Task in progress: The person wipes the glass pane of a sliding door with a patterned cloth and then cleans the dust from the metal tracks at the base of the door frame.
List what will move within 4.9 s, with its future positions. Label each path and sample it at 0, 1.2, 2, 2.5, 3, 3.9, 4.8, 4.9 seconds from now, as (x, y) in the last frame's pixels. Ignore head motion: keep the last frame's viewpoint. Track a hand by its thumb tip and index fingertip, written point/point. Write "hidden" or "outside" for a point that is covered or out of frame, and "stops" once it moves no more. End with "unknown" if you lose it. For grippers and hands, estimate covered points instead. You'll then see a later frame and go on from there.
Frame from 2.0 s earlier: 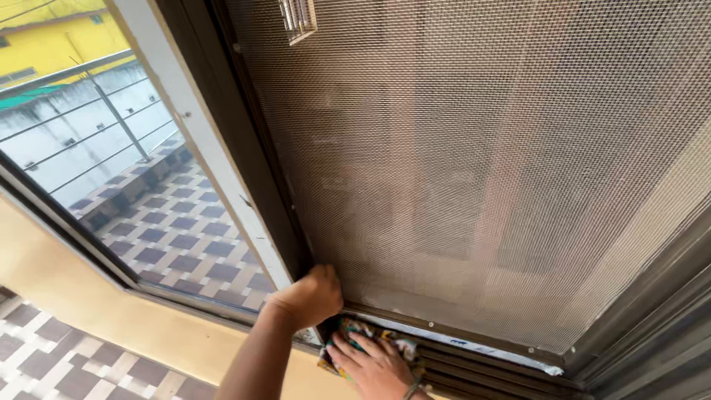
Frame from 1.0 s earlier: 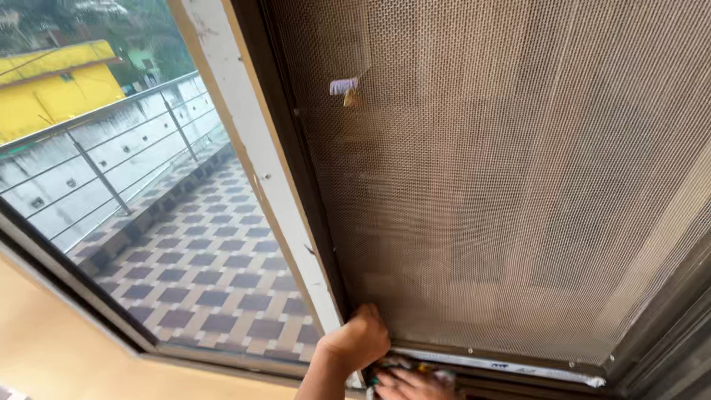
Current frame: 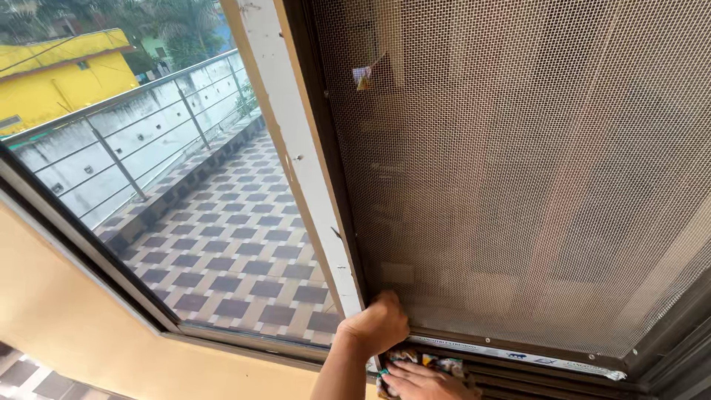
colorful patterned cloth: (422, 369) (442, 374) (424, 370) (420, 367) (418, 367) (414, 365) (446, 358) (452, 359)
right hand: (400, 395)/(388, 374) outside/(408, 382) outside/(392, 381) (412, 396)/(397, 385) (411, 391)/(396, 383) (409, 387)/(396, 385) (443, 396)/(417, 371) (452, 395)/(424, 373)

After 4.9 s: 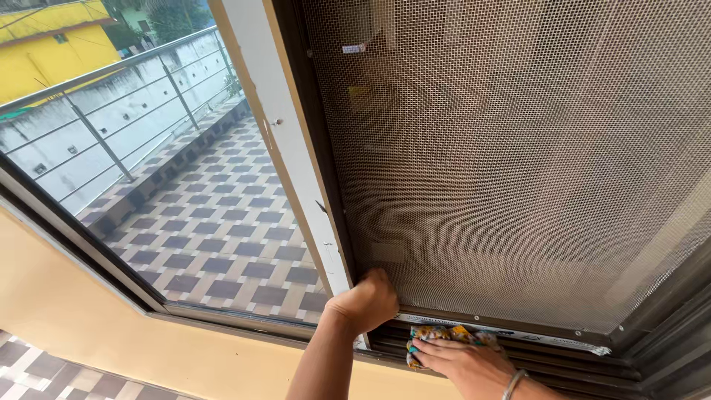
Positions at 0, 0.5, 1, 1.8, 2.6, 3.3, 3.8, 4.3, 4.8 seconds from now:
colorful patterned cloth: (444, 339) (431, 338) (405, 343) (408, 348) (438, 352) (462, 357) (405, 344) (429, 347) (500, 362)
right hand: (444, 373)/(416, 353) (435, 354)/(418, 347) (412, 385)/(398, 346) (409, 378)/(398, 347) (444, 389)/(427, 351) (469, 387)/(455, 352) (389, 370)/(386, 343) (426, 375)/(419, 347) (497, 394)/(487, 363)

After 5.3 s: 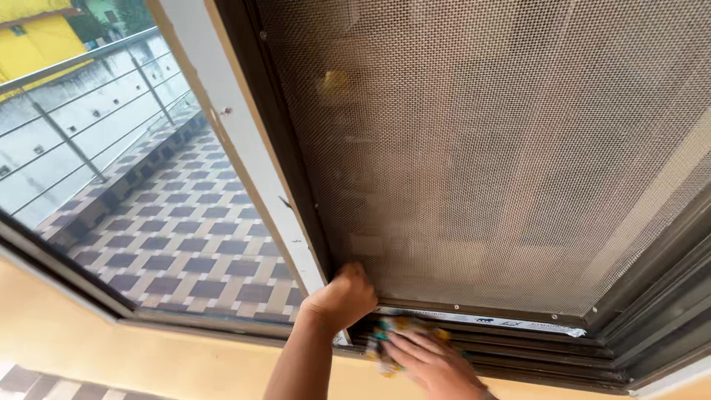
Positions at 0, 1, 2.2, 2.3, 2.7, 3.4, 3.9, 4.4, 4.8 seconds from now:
colorful patterned cloth: (405, 340) (454, 342) (476, 344) (500, 352) (405, 337) (390, 336) (392, 335) (476, 344) (398, 332)
right hand: (407, 372)/(391, 341) (449, 364)/(442, 338) (476, 378)/(462, 340) (500, 380)/(483, 344) (408, 372)/(393, 341) (390, 371)/(376, 339) (391, 368)/(383, 335) (488, 377)/(468, 342) (398, 359)/(387, 329)

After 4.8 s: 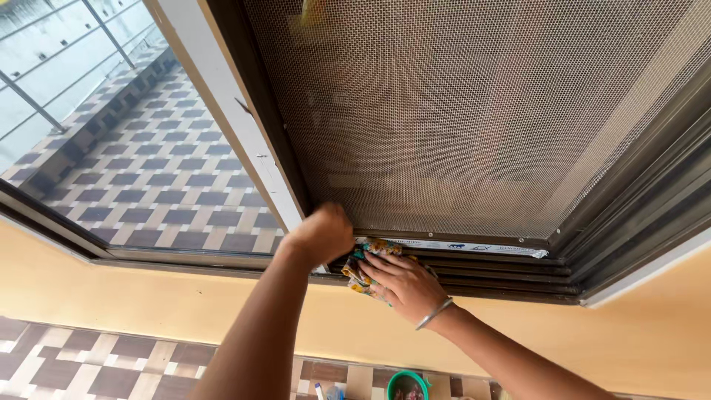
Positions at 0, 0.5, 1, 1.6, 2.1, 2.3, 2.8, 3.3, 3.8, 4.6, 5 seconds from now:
colorful patterned cloth: (373, 263) (408, 267) (413, 269) (426, 272) (419, 265) (419, 269) (409, 261) (457, 270) (432, 271) (458, 276) (382, 264)
left hand: (330, 234)/(323, 237) (324, 248)/(316, 247) (374, 257)/(369, 255) (409, 306)/(373, 261) (390, 290)/(372, 257) (388, 289)/(374, 257) (384, 271)/(376, 254) (398, 279)/(376, 250) (383, 280)/(366, 247) (376, 284)/(366, 255) (363, 280)/(355, 246)
right hand: (373, 287)/(363, 261) (407, 293)/(395, 263) (425, 297)/(409, 269) (434, 299)/(421, 270) (410, 288)/(405, 260) (421, 295)/(408, 267) (403, 287)/(392, 261) (459, 293)/(445, 263) (439, 296)/(432, 267) (460, 298)/(451, 268) (383, 292)/(371, 267)

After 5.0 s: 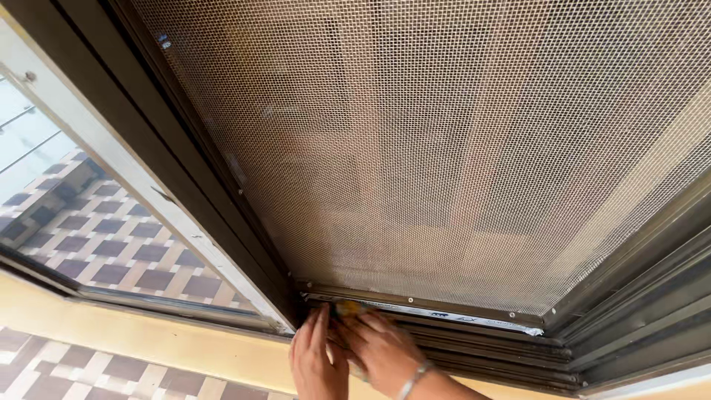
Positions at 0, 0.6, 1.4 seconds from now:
colorful patterned cloth: (351, 324) (359, 322) (424, 336)
left hand: (329, 342)/(322, 304) (326, 336)/(321, 301) (377, 341)/(376, 312)
right hand: (349, 357)/(339, 327) (356, 352)/(358, 327) (420, 358)/(407, 326)

